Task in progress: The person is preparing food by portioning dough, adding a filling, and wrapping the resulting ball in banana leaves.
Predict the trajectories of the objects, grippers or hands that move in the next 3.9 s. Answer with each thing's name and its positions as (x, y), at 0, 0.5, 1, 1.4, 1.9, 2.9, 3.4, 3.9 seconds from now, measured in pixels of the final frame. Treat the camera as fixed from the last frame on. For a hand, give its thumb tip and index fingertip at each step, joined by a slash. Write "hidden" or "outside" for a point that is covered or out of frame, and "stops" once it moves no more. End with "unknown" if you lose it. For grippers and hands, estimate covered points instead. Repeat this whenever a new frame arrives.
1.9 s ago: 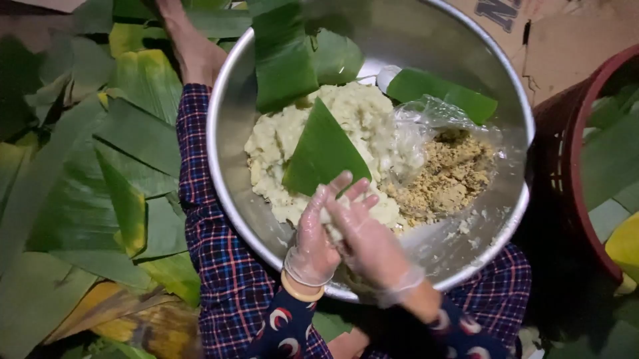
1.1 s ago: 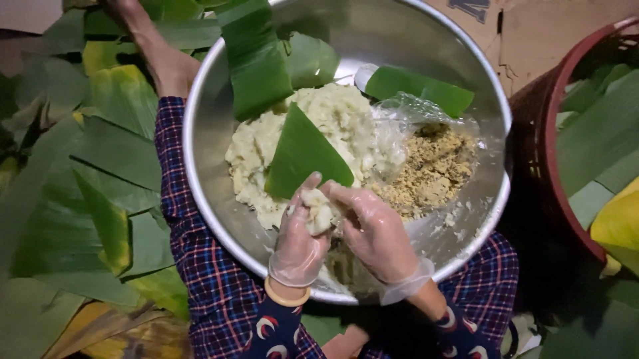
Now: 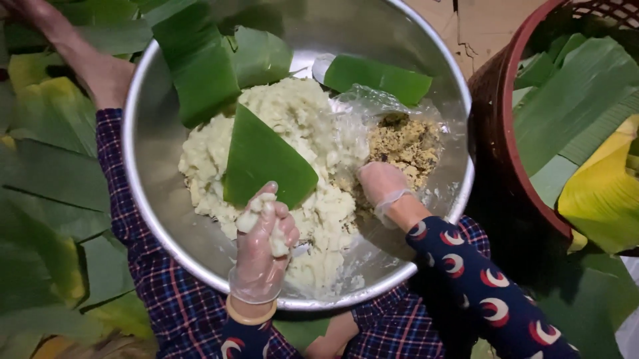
portion of white dough: (265, 222) (279, 220) (256, 209) (263, 218) (260, 224) (252, 220) (254, 219) (266, 224)
left hand: (267, 203)/(271, 186) (249, 198)/(275, 183) (226, 199)/(258, 178) (265, 217)/(256, 177) (257, 206)/(258, 172) (239, 212)/(245, 193) (246, 208)/(233, 191) (250, 210)/(249, 189)
right hand: (371, 182)/(371, 183) (355, 187)/(347, 169) (267, 237)/(259, 221) (252, 235)/(262, 185) (271, 225)/(256, 188) (248, 248)/(233, 223) (286, 248)/(285, 243) (303, 241)/(291, 206)

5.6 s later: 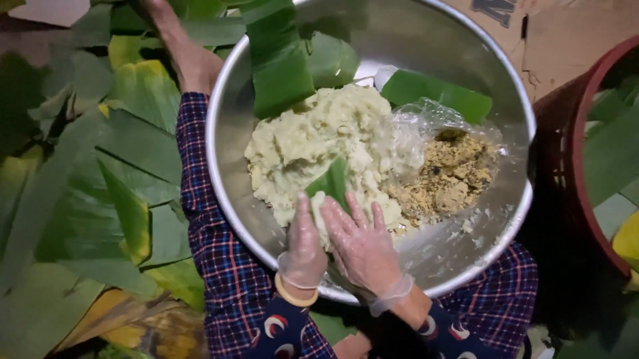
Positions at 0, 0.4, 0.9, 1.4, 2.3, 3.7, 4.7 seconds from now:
triangular banana leaf piece: (330, 186) (350, 191) (351, 224) (359, 203) (346, 195) (323, 198) (308, 228)
portion of white dough: (321, 214) (329, 222) (340, 232) (340, 216) (330, 211) hidden hidden
left hand: (314, 220)/(305, 197) (314, 185)/(343, 183) (329, 213)/(329, 191) (331, 231)/(321, 193) (322, 220)/(313, 195) (323, 184)/(324, 195) (296, 193)/(322, 212)
right hand: (334, 245)/(322, 207) (334, 229)/(325, 198) (340, 210)/(333, 200) (365, 248)/(355, 207) (365, 257)/(333, 225) (333, 234)/(352, 196) (318, 244)/(319, 216)

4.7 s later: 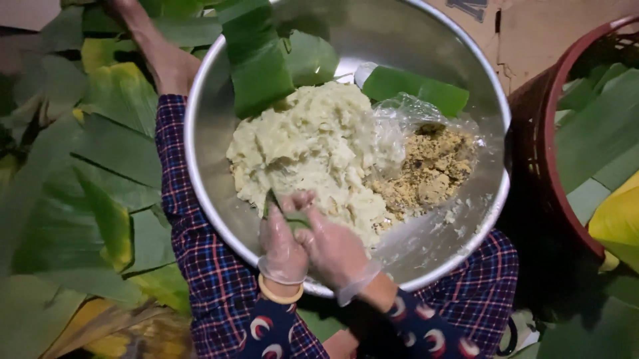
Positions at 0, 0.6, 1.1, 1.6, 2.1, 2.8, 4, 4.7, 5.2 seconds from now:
triangular banana leaf piece: (289, 218) (311, 213) (296, 219) hidden hidden hidden hidden hidden hidden
portion of white dough: hidden hidden hidden hidden (336, 267) (318, 214) (313, 215) (320, 225) (334, 212)
left hand: (275, 183)/(303, 201) (298, 187)/(326, 189) (260, 191)/(284, 213) unknown
right hand: (299, 233)/(300, 206) (316, 218)/(314, 215) (306, 231)/(316, 207) (327, 260)/(341, 267) (331, 283)/(345, 281) (321, 235)/(324, 225) (307, 230)/(304, 196) (324, 237)/(319, 214) (341, 183)/(349, 137)

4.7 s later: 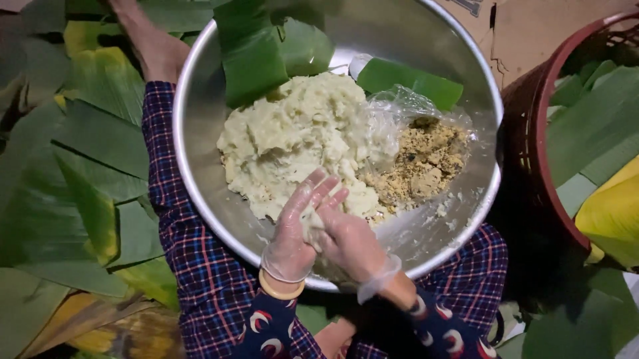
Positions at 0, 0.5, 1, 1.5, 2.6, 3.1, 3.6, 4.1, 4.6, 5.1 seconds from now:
portion of white dough: (313, 223) (328, 211) (310, 209) (315, 204) (303, 201) (309, 203) (306, 205) (309, 208) stops
left hand: (305, 185)/(319, 170) (347, 211)/(344, 195) (310, 189)/(315, 183) (319, 191)/(321, 179) (291, 179)/(308, 173) (295, 188)/(311, 177) (295, 186)/(309, 177) (298, 187)/(312, 179) stops
right hand: (317, 235)/(312, 212) (335, 181)/(342, 134) (397, 197)/(390, 191) (406, 190)/(405, 182) (307, 221)/(297, 204) (316, 222)/(304, 201) (310, 217)/(302, 223) (315, 229)/(304, 214) (320, 226)/(310, 219) (317, 230)/(311, 218)

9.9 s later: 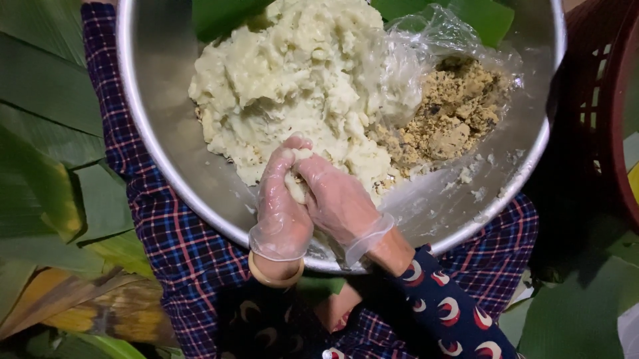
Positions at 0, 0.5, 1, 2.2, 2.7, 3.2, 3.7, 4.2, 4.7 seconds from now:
portion of white dough: (298, 176) (297, 177) (298, 178) (311, 169) (314, 167) (321, 167) (299, 178) (288, 171) (295, 172)
left hand: (287, 155)/(295, 141) (287, 154)/(294, 140) (286, 153)/(294, 141) (293, 164)/(287, 134) (302, 153)/(308, 123) (301, 159)/(302, 123) (307, 177)/(298, 137) (284, 157)/(280, 138) (295, 166)/(293, 159)
right hand: (307, 191)/(297, 176) (304, 193)/(296, 174) (305, 191)/(296, 172) (317, 172)/(324, 123) (320, 174)/(318, 140) (312, 180)/(328, 107) (302, 190)/(286, 139) (298, 189)/(289, 181) (297, 190)/(289, 178)

